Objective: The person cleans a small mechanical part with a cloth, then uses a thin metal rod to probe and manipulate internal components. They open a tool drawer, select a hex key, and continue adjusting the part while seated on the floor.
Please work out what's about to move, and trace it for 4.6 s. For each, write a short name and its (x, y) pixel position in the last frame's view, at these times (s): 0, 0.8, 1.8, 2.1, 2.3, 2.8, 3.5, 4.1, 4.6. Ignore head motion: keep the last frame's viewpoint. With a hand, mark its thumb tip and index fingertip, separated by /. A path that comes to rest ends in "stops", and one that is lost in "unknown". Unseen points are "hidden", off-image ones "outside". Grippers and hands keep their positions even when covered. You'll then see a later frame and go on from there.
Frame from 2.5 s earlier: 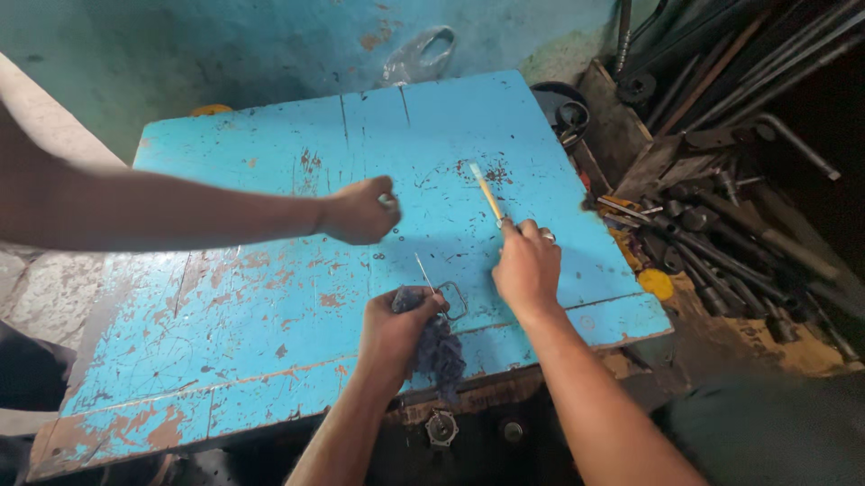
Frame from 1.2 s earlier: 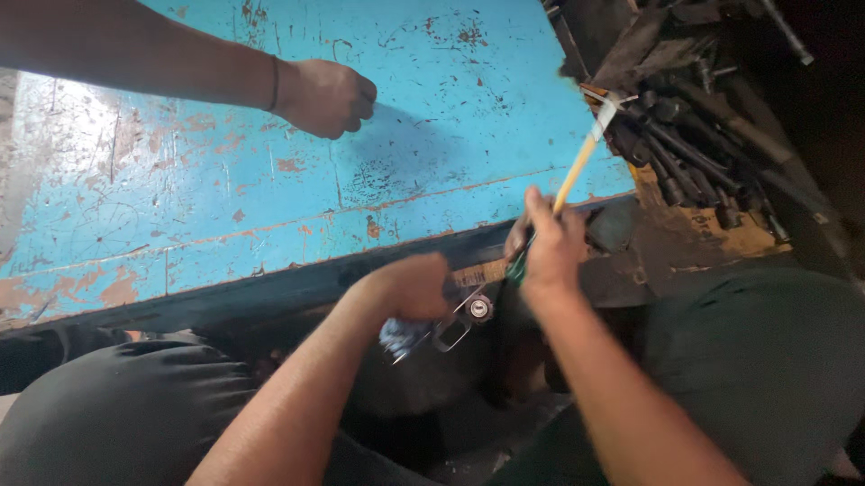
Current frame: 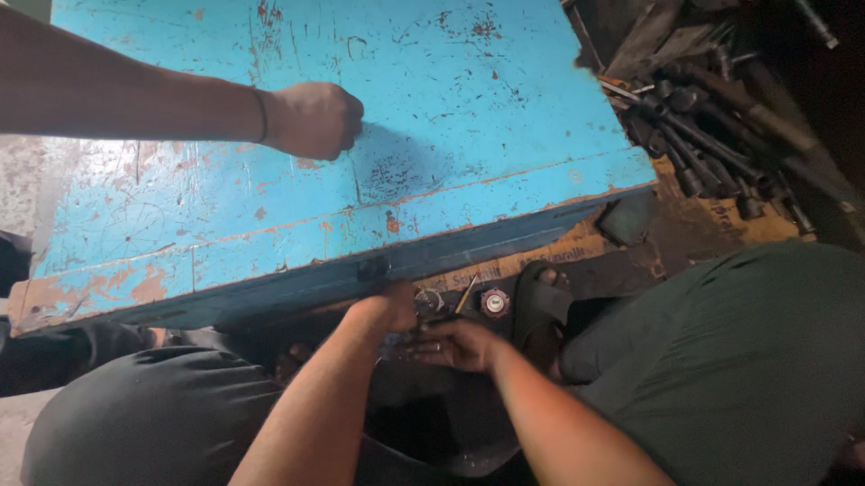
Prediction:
blue cleaning rag: (392, 346) hidden (347, 362) (360, 352) (345, 359) (338, 361) (331, 354) (344, 369) (356, 354)
yellow toothbrush: (462, 302) (458, 331) stops
blue tool chest lid: (338, 128) (338, 128) (338, 128) (338, 128) (338, 128) (338, 128) (338, 128) (338, 128) (336, 93)
handful of small screws and washers: hidden hidden hidden hidden hidden hidden (445, 170) (423, 174) hidden
left hand: (403, 315)/(407, 304) (404, 318)/(405, 295) (374, 307)/(367, 296) (368, 288)/(363, 283) (365, 294)/(359, 296) (375, 291)/(349, 295) (360, 306)/(349, 293) (392, 311)/(391, 311) (385, 287)/(389, 291)
right hand: (428, 330)/(415, 332) (465, 321)/(463, 320) (453, 113)/(412, 134) (453, 121)/(393, 134) (457, 122)/(392, 135) (454, 135)/(398, 138) (465, 124)/(450, 143) (449, 131)/(407, 130) (498, 81)/(482, 120)

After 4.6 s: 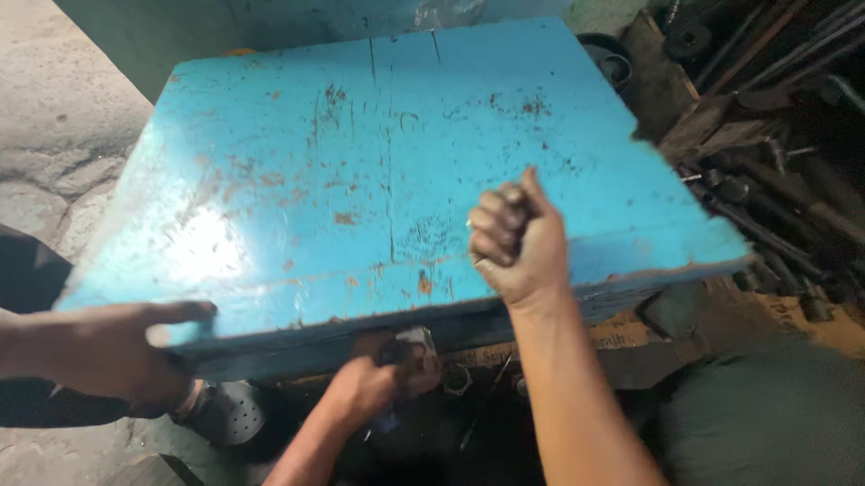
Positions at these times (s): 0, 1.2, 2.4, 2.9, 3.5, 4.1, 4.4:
blue cleaning rag: (387, 420) (416, 295) (446, 286) (425, 282) (424, 277) (433, 273) (434, 275)
thin metal rod: hidden hidden (476, 242) (414, 235) (421, 234) (427, 231) (429, 232)
blue tool chest lid: (389, 175) outside stops
left hand: (419, 353)/(422, 356) (422, 265)/(423, 227) (460, 272)/(457, 254) (392, 223)/(386, 220) (402, 227)/(394, 221) (413, 225)/(406, 220) (416, 230)/(410, 222)
right hand: (538, 172)/(522, 209) (599, 162)/(608, 222) (555, 185)/(490, 178) (555, 181)/(491, 174) (553, 185)/(488, 179) (550, 197)/(485, 197) (550, 197)/(483, 197)

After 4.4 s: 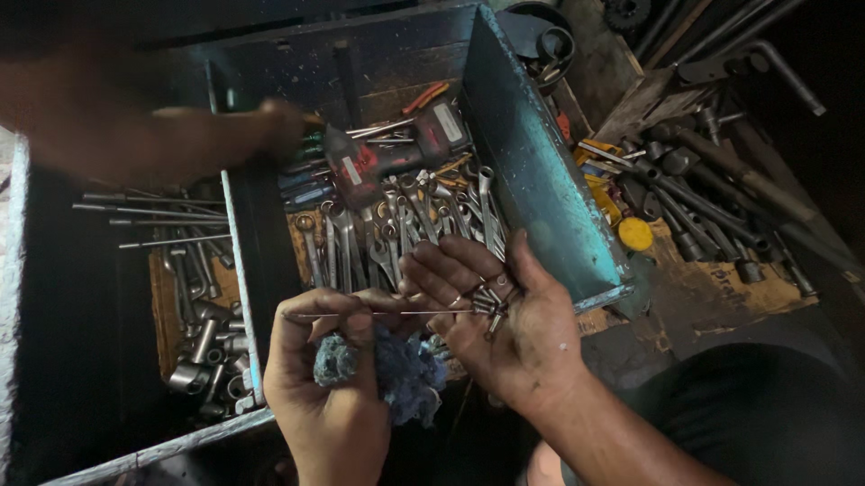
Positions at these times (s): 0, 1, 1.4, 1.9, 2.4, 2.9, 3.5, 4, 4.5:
blue cleaning rag: (399, 371) (410, 379) (401, 378) (366, 372) (414, 409) (419, 408) (421, 443) (373, 383) (439, 383)
thin metal rod: (385, 313) (398, 321) (386, 318) (347, 309) (422, 313) (430, 323) (461, 284) hidden hidden
handful of small screws and washers: (491, 305) (485, 313) (486, 310) (473, 328) hidden hidden hidden hidden hidden
left hand: (369, 310)/(359, 305) (372, 312)/(368, 303) (358, 311)/(349, 301) (314, 307)/(307, 297) (418, 331)/(435, 325) (364, 301)/(459, 334) (428, 357)/(459, 349) (351, 305)/(367, 293) (407, 319)/(436, 314)
right hand: (526, 237)/(447, 245) (515, 240)/(445, 247) (518, 237)/(449, 243) (462, 259)/(439, 295) (434, 286)/(418, 301) (430, 281)/(421, 290) (498, 219)/(490, 220) (429, 309)/(423, 314) (419, 303)/(410, 303)

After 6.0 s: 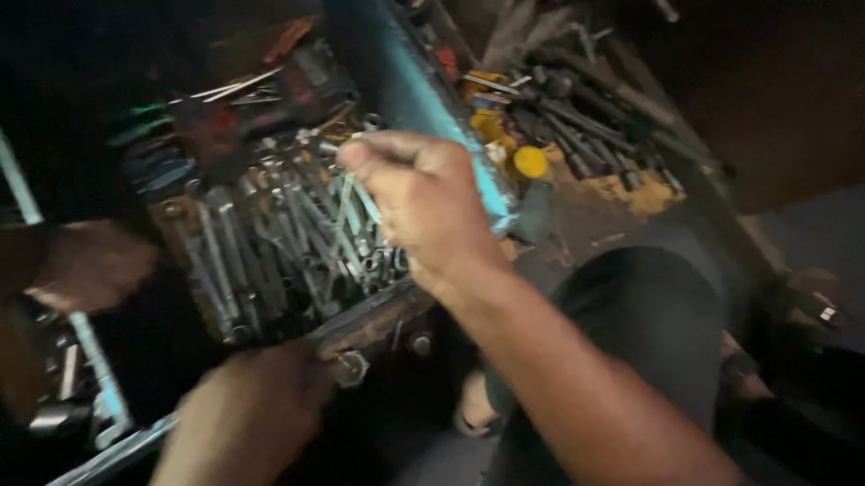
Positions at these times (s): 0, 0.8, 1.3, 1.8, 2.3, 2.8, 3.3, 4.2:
blue cleaning rag: hidden (240, 363) (150, 359) (205, 372) (228, 372) (255, 359) (241, 365) (261, 362)
thin metal rod: hidden (227, 281) (83, 293) (198, 313) (206, 315) (237, 296) (211, 294) (246, 294)
handful of small screws and washers: hidden hidden (372, 223) (353, 238) (352, 246) (348, 247) (357, 246) (348, 248)
left hand: (329, 369)/(311, 369) (253, 305)/(254, 293) (106, 293)/(72, 291) (213, 311)/(187, 312) (244, 313)/(221, 306) (241, 301)/(228, 291) (205, 294)/(194, 287) (249, 292)/(231, 284)
right hand: (352, 153)/(345, 159) (332, 170)/(304, 203) (431, 134)/(331, 140) (425, 134)/(274, 146) (417, 143)/(275, 171) (413, 142)/(272, 165) (420, 147)/(287, 166) (411, 142)/(274, 168)

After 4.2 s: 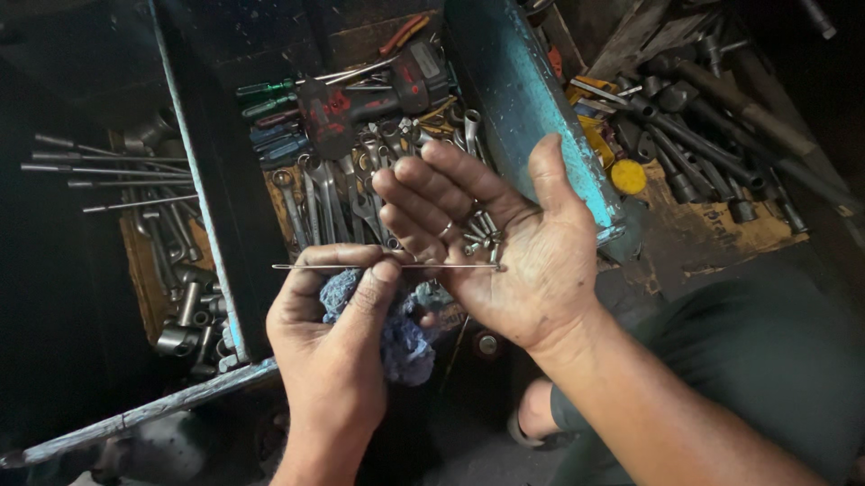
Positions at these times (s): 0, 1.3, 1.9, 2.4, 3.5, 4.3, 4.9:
blue cleaning rag: (392, 331) (387, 323) (389, 328) (392, 336) (386, 330) (366, 324) (386, 332)
thin metal rod: (387, 266) (364, 258) (375, 256) (387, 254) (368, 258) (351, 257) (377, 266)
left hand: (389, 264)/(375, 254) (354, 260)/(345, 251) (357, 255)/(351, 245) (350, 259)/(350, 247) (358, 259)/(353, 251) (342, 259)/(330, 252) (385, 269)/(374, 258)
right hand: (562, 140)/(436, 150) (563, 139)/(437, 154) (553, 147)/(435, 158) (573, 143)/(457, 143) (562, 144)/(447, 146) stops

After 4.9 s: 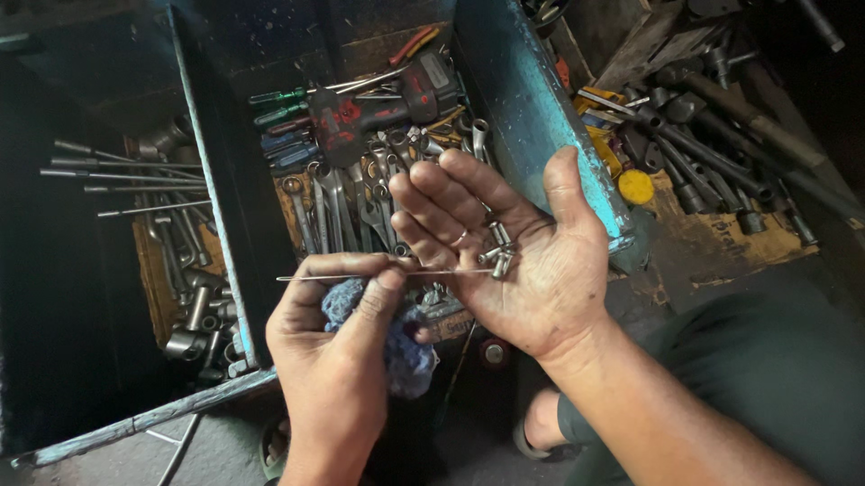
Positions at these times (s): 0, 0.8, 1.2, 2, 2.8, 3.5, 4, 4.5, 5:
thin metal rod: (385, 274) (366, 265) (369, 267) (380, 267) (405, 266) (366, 259) (365, 264) (374, 267) (371, 269)
handful of small screws and washers: (497, 252) (495, 255) (492, 256) (489, 258) (490, 260) (479, 266) (479, 264) (471, 273) (472, 273)
left hand: (393, 277)/(382, 265) (365, 265)/(355, 256) (374, 265)/(362, 254) (374, 268)/(368, 259) (376, 264)/(376, 254) (351, 262)/(343, 253) (353, 265)/(344, 255) (360, 271)/(353, 259) (356, 272)/(350, 260)
right hand: (572, 152)/(453, 157) (571, 153)/(447, 168) (568, 155)/(443, 170) (559, 159)/(437, 177) (562, 162)/(440, 174) (545, 161)/(415, 182) (545, 158)/(413, 179) (529, 173)/(409, 196) (531, 174)/(412, 197)

